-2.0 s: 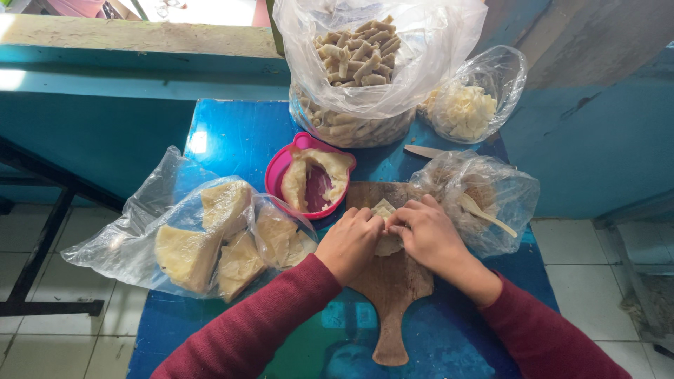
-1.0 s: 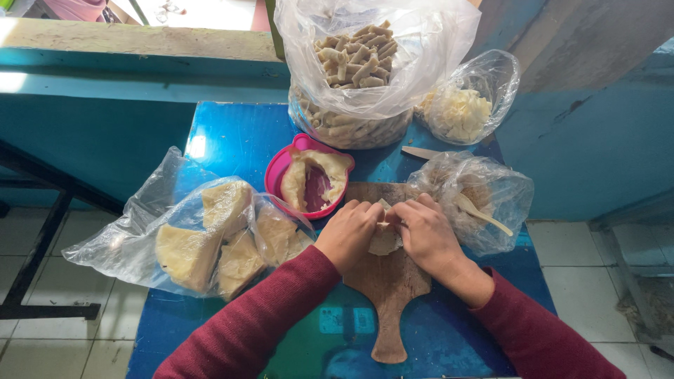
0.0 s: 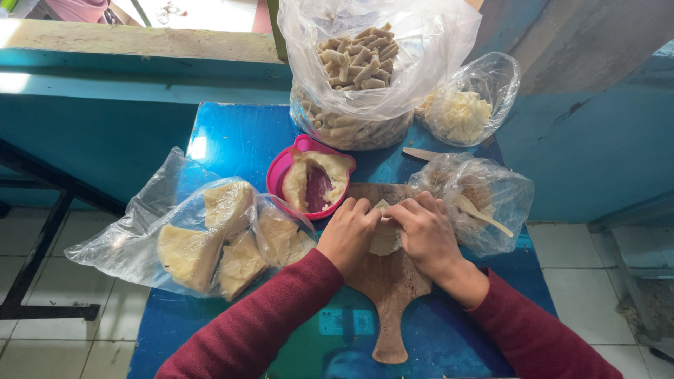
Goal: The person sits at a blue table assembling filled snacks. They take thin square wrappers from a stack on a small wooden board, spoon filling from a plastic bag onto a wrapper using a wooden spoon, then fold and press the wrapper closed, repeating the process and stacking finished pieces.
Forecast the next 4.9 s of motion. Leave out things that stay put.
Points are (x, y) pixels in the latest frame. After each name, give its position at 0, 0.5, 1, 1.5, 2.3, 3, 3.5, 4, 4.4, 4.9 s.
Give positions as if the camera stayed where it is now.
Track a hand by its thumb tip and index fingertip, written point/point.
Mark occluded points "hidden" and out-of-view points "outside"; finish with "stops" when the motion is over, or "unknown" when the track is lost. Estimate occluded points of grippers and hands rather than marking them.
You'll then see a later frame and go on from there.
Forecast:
small wooden spoon: (482, 214) (482, 214) (482, 214) (476, 208) (473, 192) (476, 204) (518, 205) (503, 203) (487, 205) (509, 212)
thin square pastry wrapper: (383, 214) (380, 212) (398, 211) (366, 61) hidden hidden hidden hidden hidden hidden
thin square pastry wrapper: (384, 240) (384, 240) (384, 240) (384, 240) (384, 226) stops
left hand: (366, 228)/(371, 221) (370, 227)/(374, 198) (392, 228)/(394, 205) (358, 89)/(372, 46) (368, 231)/(355, 223) (367, 231)/(364, 222) (370, 234)/(367, 216) (370, 232)/(370, 214) stops
right hand: (398, 224)/(387, 214) (401, 219)/(382, 206) (414, 208)/(411, 194) (485, 222)/(502, 211) (496, 194)/(484, 187) (495, 207)/(483, 202) (566, 211)/(548, 205) (538, 208)/(524, 203) (510, 205)/(499, 200) (558, 218)/(541, 212)

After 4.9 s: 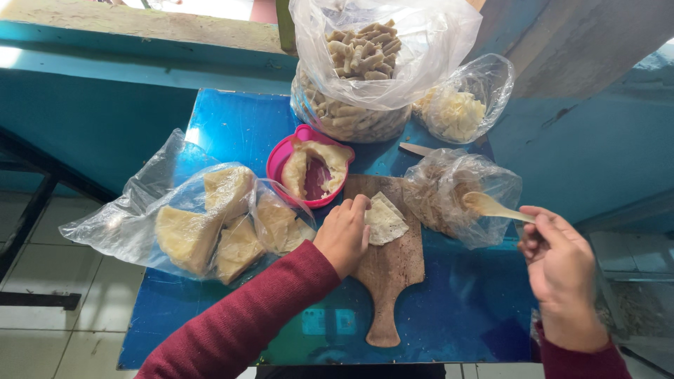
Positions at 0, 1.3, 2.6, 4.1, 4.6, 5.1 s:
small wooden spoon: (497, 210) (474, 193) (483, 204) (476, 209) stops
left hand: (368, 228)/(366, 206) (368, 231)/(372, 207) (368, 225)/(369, 201) (366, 243)/(374, 235) (369, 258)/(369, 232) (371, 222)/(366, 220)
right hand: (543, 216)/(527, 211) (496, 193)/(487, 190) (501, 220)/(493, 212) (399, 228)/(397, 211) (387, 232)/(385, 226) (385, 223)/(385, 219)

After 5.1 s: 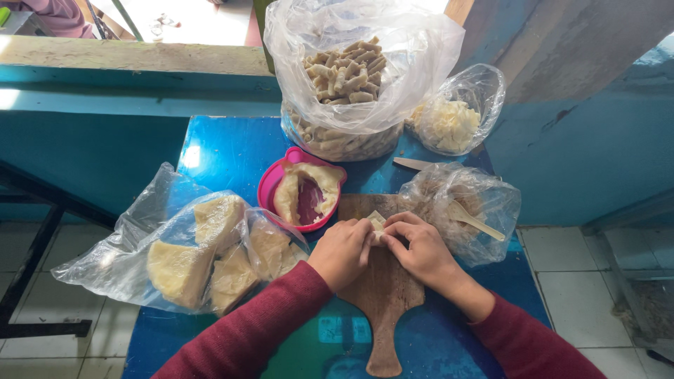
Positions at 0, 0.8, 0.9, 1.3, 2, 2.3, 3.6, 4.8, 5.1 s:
thin square pastry wrapper: (377, 230) (375, 225) (374, 225) (376, 227) (377, 227) (377, 226) (376, 224) (380, 200) (384, 205)
left hand: (370, 238)/(366, 237) (361, 248)/(364, 242) (358, 244)/(365, 241) (361, 243)/(366, 239) (360, 244)/(365, 236) (362, 238)/(367, 235) (357, 237)/(364, 226) (356, 227)/(362, 212) (372, 223)/(368, 205)
right hand: (385, 239)/(385, 235) (385, 246)/(380, 239) (385, 242)/(379, 236) (388, 237)/(383, 233) (389, 238)/(384, 234) (388, 237)/(384, 231) (383, 226)/(380, 221) (391, 202)/(387, 189) (401, 207)/(398, 196)

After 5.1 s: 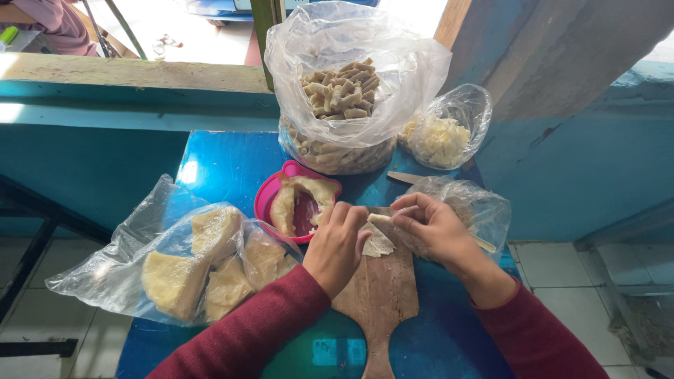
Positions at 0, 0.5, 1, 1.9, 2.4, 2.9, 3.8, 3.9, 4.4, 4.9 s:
small wooden spoon: (478, 241) (466, 231) (466, 225) (500, 221) (416, 257) (384, 267) (506, 228) (497, 234) (380, 271) (478, 223)
thin square pastry wrapper: (379, 218) (346, 115) hidden hidden hidden hidden hidden hidden hidden hidden
thin square pastry wrapper: (376, 242) (376, 242) (372, 240) (366, 266) (365, 273) stops
left hand: (367, 235)/(363, 218) (346, 145)/(351, 121) (357, 241)/(351, 238) (357, 260)/(352, 244) (354, 269)/(352, 251) stops
right hand: (396, 220)/(392, 209) (477, 227)/(488, 215) (460, 229)/(466, 220) (539, 220)/(530, 220) (453, 246)/(439, 247) (416, 285)/(408, 275) (549, 225)/(538, 226) (545, 230)/(533, 230) (403, 286)/(399, 278) (486, 237)/(488, 231)

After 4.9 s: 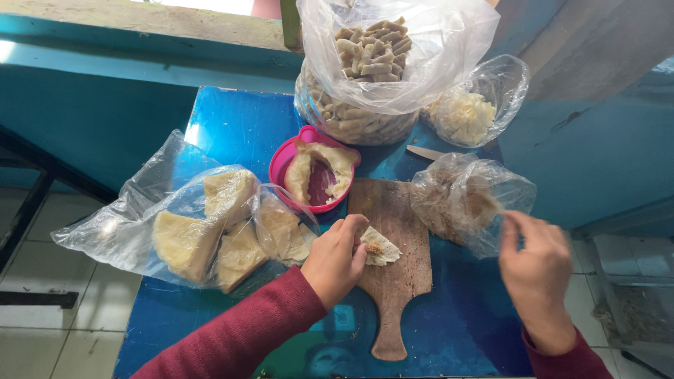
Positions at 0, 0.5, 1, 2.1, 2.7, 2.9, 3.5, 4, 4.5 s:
small wooden spoon: (495, 205) (483, 228) stops
left hand: (365, 245)/(365, 222) (362, 246)/(374, 218) (365, 257)/(374, 224) (376, 274)/(370, 255) (369, 255)/(367, 249) (365, 245)/(364, 245) (358, 248)/(362, 242) (354, 262)/(360, 252) (354, 255)/(360, 245)
right hand: (501, 220)/(504, 213) (394, 257)/(399, 250) (392, 250)/(392, 237) (389, 258)/(385, 249) (380, 249)/(387, 248) (379, 249)/(388, 242) (383, 246)/(378, 245) (381, 256)/(379, 249) (380, 246)/(374, 241)

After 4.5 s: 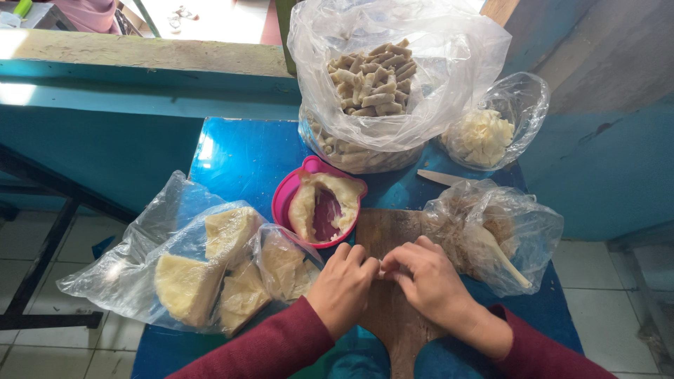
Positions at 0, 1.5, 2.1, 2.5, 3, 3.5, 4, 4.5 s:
thin square pastry wrapper: (381, 272) (382, 262) (383, 251) (388, 251) (374, 67) hidden hidden hidden
thin square pastry wrapper: hidden hidden hidden hidden hidden hidden (324, 267) (391, 248)
left hand: (365, 284)/(371, 273) (364, 275)/(376, 264) (369, 266)/(376, 241) (375, 258)/(379, 247) (395, 48)/outside (290, 245)/(290, 244) (321, 265)/(322, 258) (371, 248)/(382, 225)
right hand: (392, 275)/(386, 269) (391, 273)/(385, 264) (395, 251)/(387, 229) (420, 237)/(423, 203) (425, 262)/(442, 256) outside (374, 303)/(373, 271) (401, 237)/(396, 234)

